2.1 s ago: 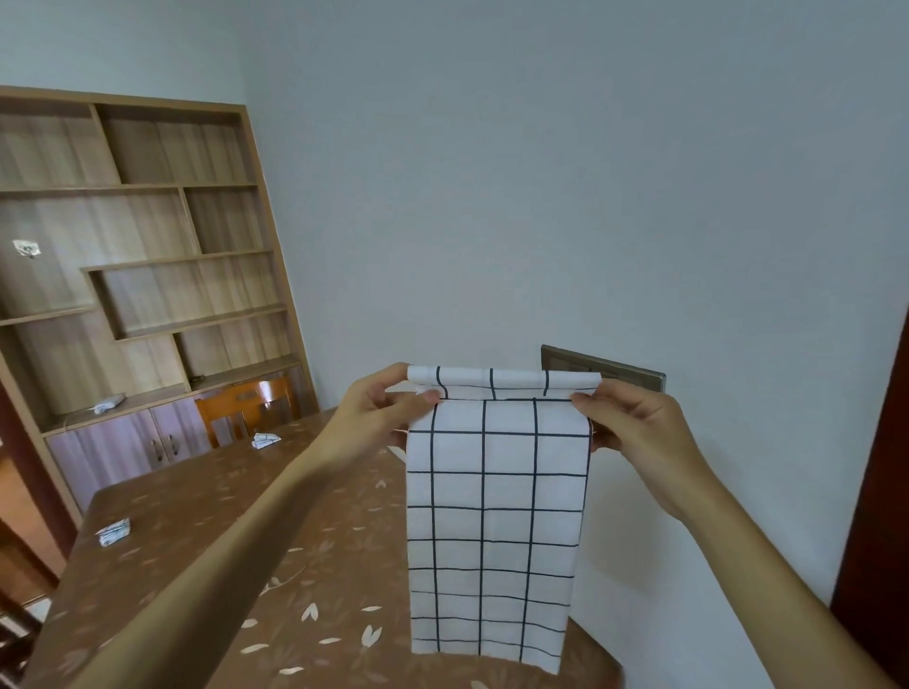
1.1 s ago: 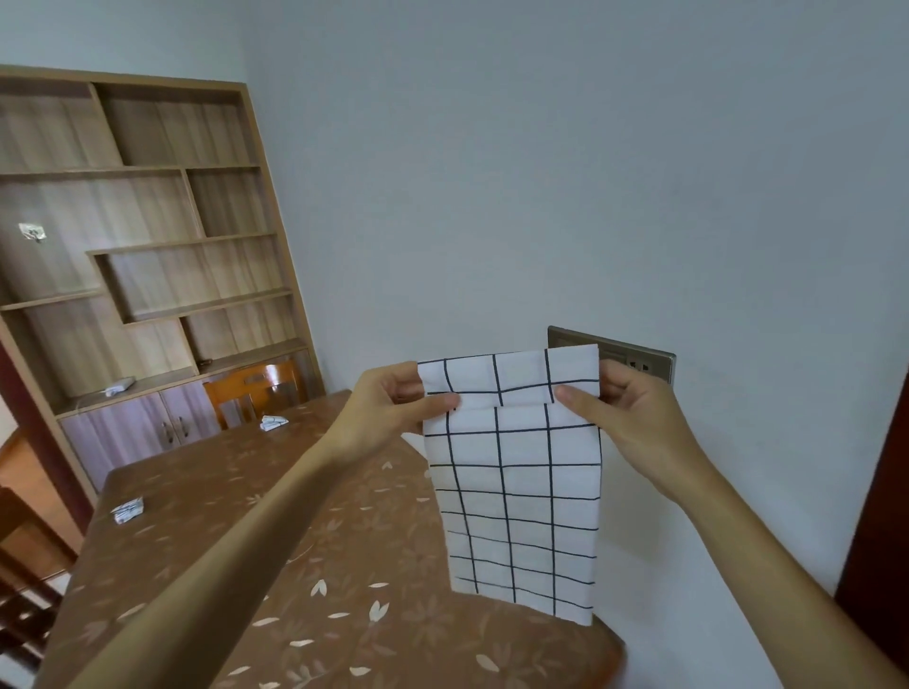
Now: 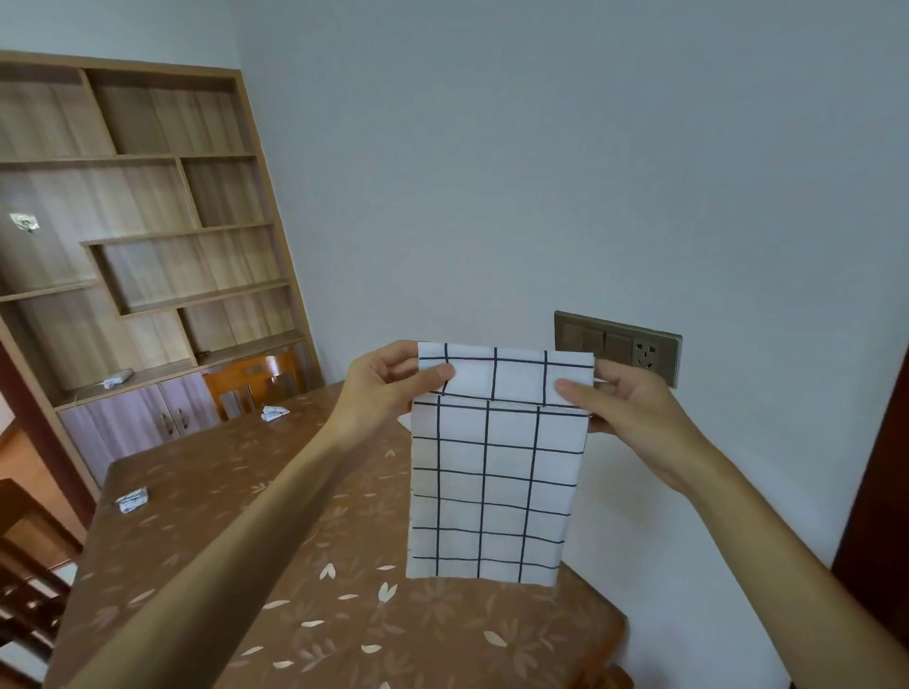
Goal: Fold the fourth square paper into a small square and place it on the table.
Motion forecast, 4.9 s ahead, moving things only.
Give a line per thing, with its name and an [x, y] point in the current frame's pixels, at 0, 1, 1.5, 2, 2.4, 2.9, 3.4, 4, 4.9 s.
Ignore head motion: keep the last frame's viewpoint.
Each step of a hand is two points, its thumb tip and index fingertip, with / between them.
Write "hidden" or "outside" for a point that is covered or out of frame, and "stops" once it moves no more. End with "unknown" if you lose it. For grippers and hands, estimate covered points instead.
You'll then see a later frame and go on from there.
white grid-patterned napkin: [494, 459] [489, 474] [469, 462] [466, 459] [474, 471] [480, 451] [492, 454] [521, 441] [532, 451]
left hand: [449, 372]/[451, 365] [408, 369]/[438, 369] [430, 390]/[430, 364] [417, 388]/[412, 373] [389, 364]/[432, 387] [438, 389]/[436, 360] [435, 401]/[446, 388] [466, 406]/[463, 379] [502, 396]/[524, 418]
right hand: [560, 377]/[547, 373] [583, 384]/[552, 376] [550, 380]/[540, 360] [535, 416]/[528, 389] [563, 399]/[540, 386] [544, 397]/[533, 394] [558, 412]/[549, 394] [606, 375]/[572, 375] [601, 425]/[584, 424]

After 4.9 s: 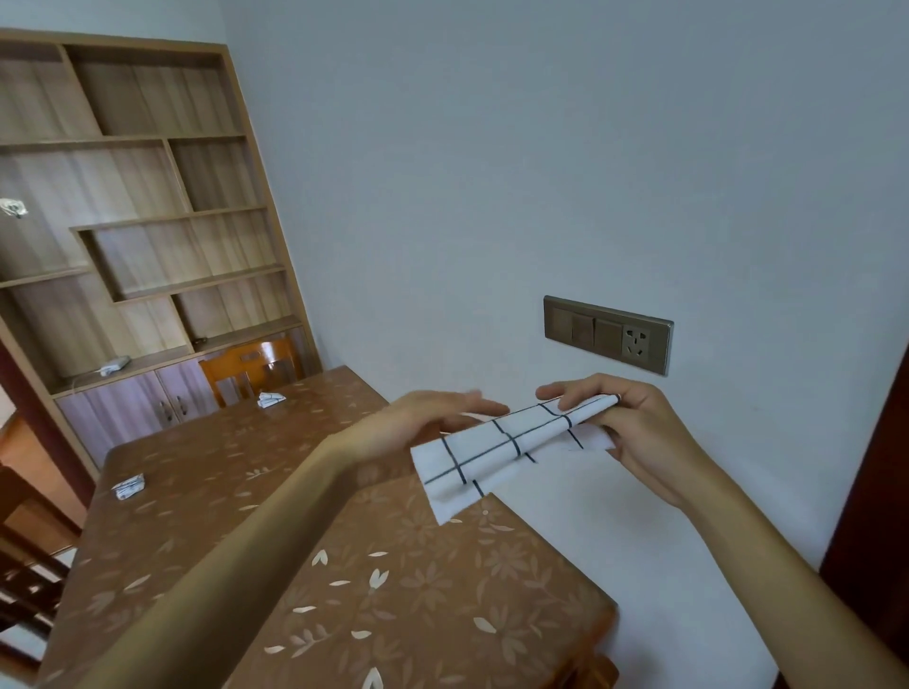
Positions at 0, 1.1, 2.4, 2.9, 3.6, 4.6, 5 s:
white grid-patterned napkin: [508, 445] [553, 435] [458, 555] [420, 638] [423, 642] outside outside
left hand: [477, 387]/[502, 410] [532, 432]/[546, 405] [445, 542]/[453, 547] [406, 642]/[404, 664] outside/[413, 669] outside outside
right hand: [583, 417]/[562, 417] [568, 445]/[545, 422] [463, 536]/[466, 535] [444, 637]/[438, 635] outside/[411, 655] outside outside

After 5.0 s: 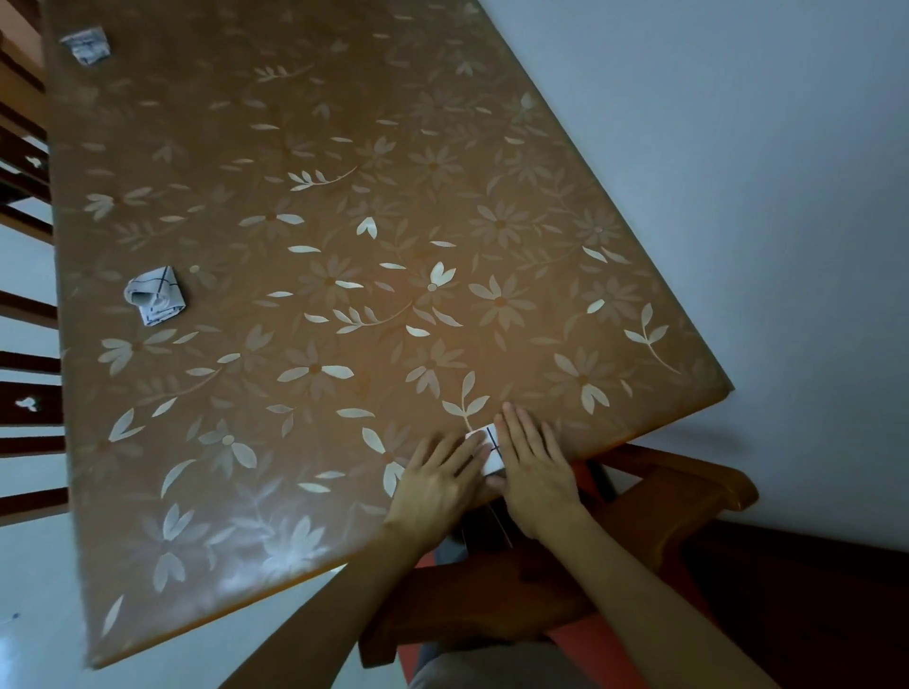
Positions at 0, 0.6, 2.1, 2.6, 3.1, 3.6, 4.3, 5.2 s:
white grid-patterned napkin: [486, 449] [512, 442] hidden hidden hidden hidden hidden hidden
white grid-patterned napkin: [155, 294] [155, 294] [165, 298] [133, 307] [128, 333] stops
left hand: [482, 483]/[480, 452] [341, 494]/[359, 465] [152, 300]/[140, 272] [107, 316]/[105, 309] [106, 338]/[129, 315] [107, 349]/[113, 322] outside outside
right hand: [484, 474]/[506, 415] [424, 447]/[432, 405] [170, 298]/[190, 274] [151, 316]/[141, 300] [148, 348]/[154, 321] [163, 364]/[137, 325] outside/[8, 308] outside

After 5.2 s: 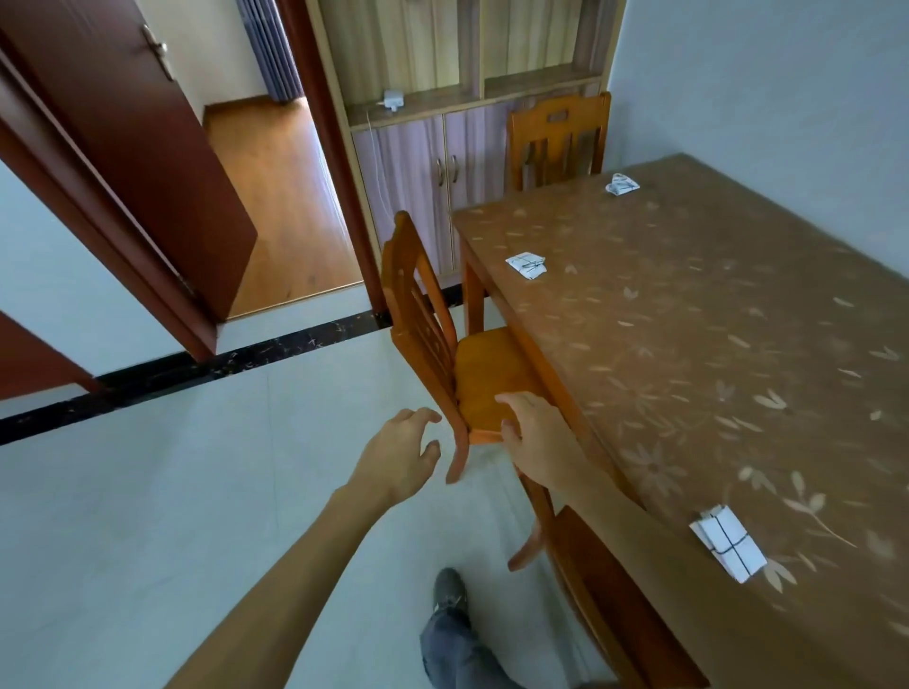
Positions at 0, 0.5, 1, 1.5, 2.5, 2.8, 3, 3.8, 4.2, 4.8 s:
white grid-patterned napkin: [527, 264] [527, 264] [527, 264] [527, 264] [530, 286] [532, 294] [531, 299] [545, 314] [545, 314] hidden
left hand: [439, 436]/[440, 412] [389, 307]/[395, 296] [401, 237]/[416, 235] [454, 231]/[466, 234] [520, 268]/[533, 266] [523, 271]/[535, 269] [520, 275]/[531, 272] [489, 206]/[507, 205] [473, 167]/[484, 168] [538, 174]/[551, 171]
right hand: [500, 417]/[498, 391] [441, 302]/[449, 297] [435, 247]/[443, 253] [485, 247]/[492, 254] [537, 281]/[549, 279] [537, 287]/[551, 283] [538, 288]/[552, 284] [517, 228]/[524, 232] [498, 186]/[510, 190] [573, 174]/[584, 176]

